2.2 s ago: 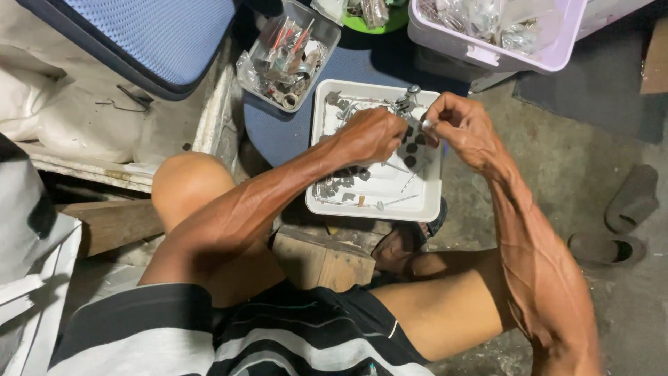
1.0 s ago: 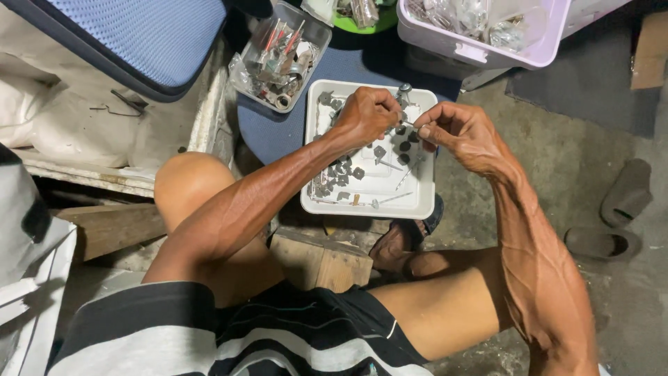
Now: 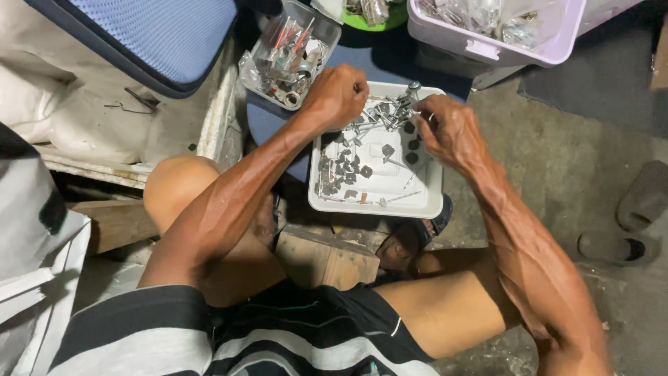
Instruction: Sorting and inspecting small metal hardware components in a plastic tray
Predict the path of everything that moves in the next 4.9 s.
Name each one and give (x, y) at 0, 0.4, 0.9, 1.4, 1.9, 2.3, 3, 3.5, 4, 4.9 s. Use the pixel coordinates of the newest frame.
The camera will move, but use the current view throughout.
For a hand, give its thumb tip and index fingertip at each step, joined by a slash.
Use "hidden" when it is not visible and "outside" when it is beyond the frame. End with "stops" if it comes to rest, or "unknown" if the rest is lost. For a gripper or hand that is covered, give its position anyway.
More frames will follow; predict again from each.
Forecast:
silver roofing nail: hidden hidden (379, 137) (403, 130) (400, 130) (394, 122) hidden hidden hidden hidden
left hand: (355, 93)/(367, 101) (357, 91)/(355, 101) (350, 118)/(353, 119) (371, 122)/(375, 117) (377, 115)/(383, 112) (386, 119)/(397, 114) (367, 110)/(365, 109) (369, 108)/(363, 105) (354, 108)/(358, 110) (385, 111)/(389, 103)
right hand: (419, 119)/(417, 111) (366, 132)/(372, 129) (386, 144)/(381, 140) (403, 137)/(399, 126) (402, 137)/(399, 129) (404, 129)/(401, 120) (390, 125)/(384, 119) (391, 132)/(390, 119) (395, 128)/(394, 118) (393, 120)/(392, 109)

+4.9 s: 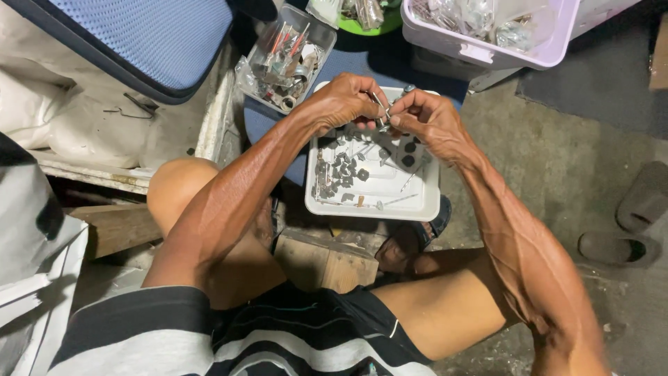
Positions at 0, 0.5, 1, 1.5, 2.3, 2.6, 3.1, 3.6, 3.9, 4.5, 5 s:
silver roofing nail: (384, 112) (423, 104) (429, 108) (423, 112) (413, 112) hidden hidden hidden hidden hidden hidden
silver roofing nail: hidden hidden hidden hidden hidden hidden hidden hidden (406, 125) (426, 111) (422, 113)
left hand: (381, 114)/(385, 106) (401, 132)/(409, 129) (409, 127)/(403, 131) (406, 106)/(404, 111) (406, 107)/(405, 111) (382, 102)/(382, 111) (372, 124)/(368, 130) (370, 145)/(365, 147) (407, 115)/(394, 127) (406, 164)/(409, 161) (394, 113)/(398, 111)
right hand: (388, 123)/(388, 112) (437, 104)/(432, 102) (441, 108)/(437, 106) (434, 115)/(432, 113) (414, 117)/(415, 115) (423, 108)/(416, 81) (430, 129)/(425, 115) (417, 135)/(412, 132) (409, 140)/(405, 121) (436, 118)/(434, 111) (433, 124)/(430, 117)

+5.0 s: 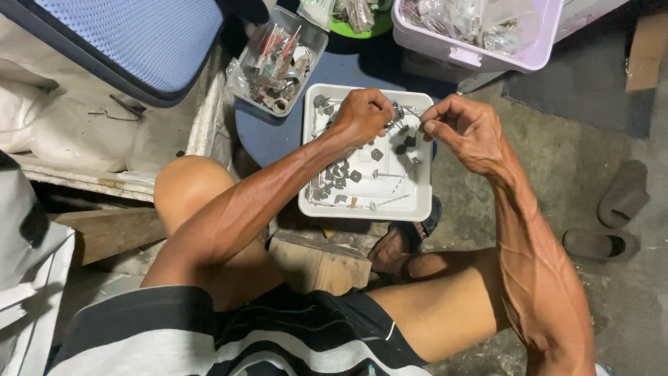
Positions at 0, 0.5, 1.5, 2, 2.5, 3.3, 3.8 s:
silver roofing nail: hidden hidden hidden (417, 116) (413, 122) (400, 128) hidden
left hand: (386, 116)/(391, 114) (390, 120)/(398, 114) (359, 127)/(355, 132) (402, 141)/(393, 138) (382, 142)/(381, 146) (388, 125)/(394, 121) (335, 125)/(335, 124)
right hand: (426, 127)/(423, 120) (416, 131)/(413, 124) (407, 132)/(399, 123) (421, 122)/(420, 109) (421, 128)/(420, 115) (407, 136)/(408, 126) (404, 134)/(400, 127)

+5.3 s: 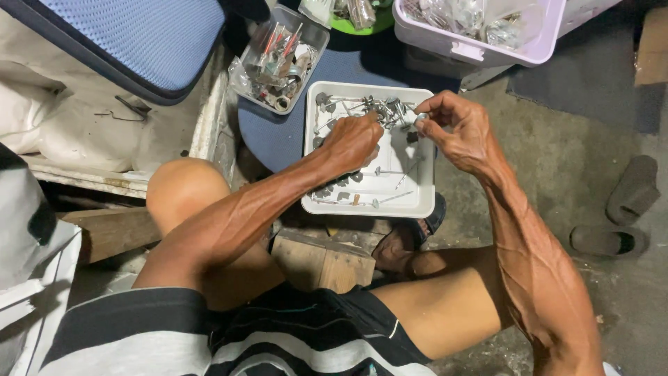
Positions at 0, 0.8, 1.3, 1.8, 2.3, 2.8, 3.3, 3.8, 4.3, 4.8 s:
silver roofing nail: (419, 118) (404, 135) (404, 127) hidden hidden hidden hidden hidden hidden hidden
silver roofing nail: hidden hidden hidden hidden hidden hidden (395, 139) (393, 121) (411, 112) (404, 118)
left hand: (374, 153)/(371, 147) (388, 128)/(386, 127) (397, 118)/(396, 121) (325, 117)/(328, 121) (353, 109)/(356, 116) (387, 116)/(379, 116) (400, 130)/(395, 129) (396, 105)/(390, 108) (382, 101)/(382, 88) (387, 108)/(392, 94)
right hand: (420, 125)/(417, 110) (412, 145)/(408, 137) (410, 136)/(409, 126) (410, 126)/(402, 117) (424, 144)/(422, 134) (411, 141)/(412, 133) (403, 135)/(406, 129) (385, 127)/(388, 117) (416, 120)/(418, 113) (410, 124)/(410, 113)

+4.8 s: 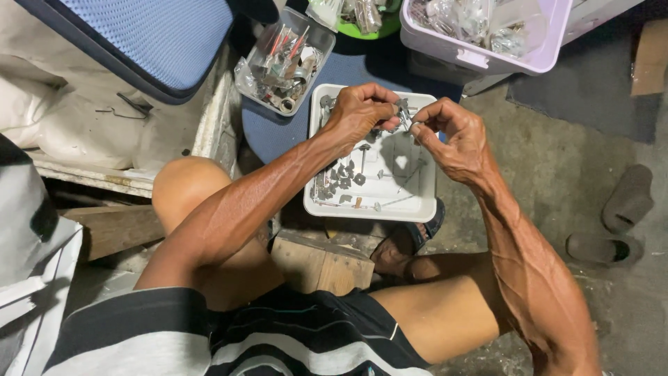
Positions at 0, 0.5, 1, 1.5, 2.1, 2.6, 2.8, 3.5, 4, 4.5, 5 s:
left hand: (393, 112)/(398, 99) (389, 121)/(389, 122) (334, 130)/(338, 130) (359, 105)/(357, 112) (379, 120)/(379, 118) (383, 125)/(382, 122) (382, 123)/(383, 119) (362, 120)/(359, 124) (328, 139)/(331, 143) (339, 137)/(338, 140) (341, 129)/(344, 128)
right hand: (415, 128)/(417, 118) (415, 135)/(417, 127) (389, 155)/(384, 145) (355, 156)/(356, 155) (401, 125)/(401, 117) (400, 127)/(401, 121) (395, 125)/(388, 115) (409, 126)/(407, 104) (393, 180)/(388, 170) (403, 141)/(399, 115) (401, 137)/(398, 125)

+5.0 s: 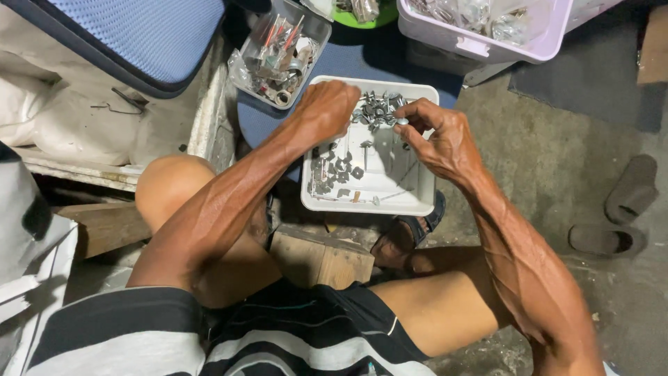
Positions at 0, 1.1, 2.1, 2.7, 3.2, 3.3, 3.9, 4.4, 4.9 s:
silver roofing nail: hidden hidden hidden hidden hidden hidden hidden (418, 127) (405, 133)
left hand: (338, 121)/(341, 120) (369, 127)/(375, 123) (357, 157)/(360, 155) (364, 173)/(368, 171) (378, 135)/(380, 130) (378, 136)/(381, 130) (380, 116)/(382, 113) (340, 117)/(342, 119) (376, 119)/(381, 109)
right hand: (399, 129)/(396, 117) (396, 123)/(397, 110) (390, 122)/(388, 112) (394, 124)/(393, 113) (396, 118)/(394, 109) (396, 118)/(395, 109) (395, 126)/(394, 115) (422, 139)/(416, 128) (411, 141)/(408, 129)

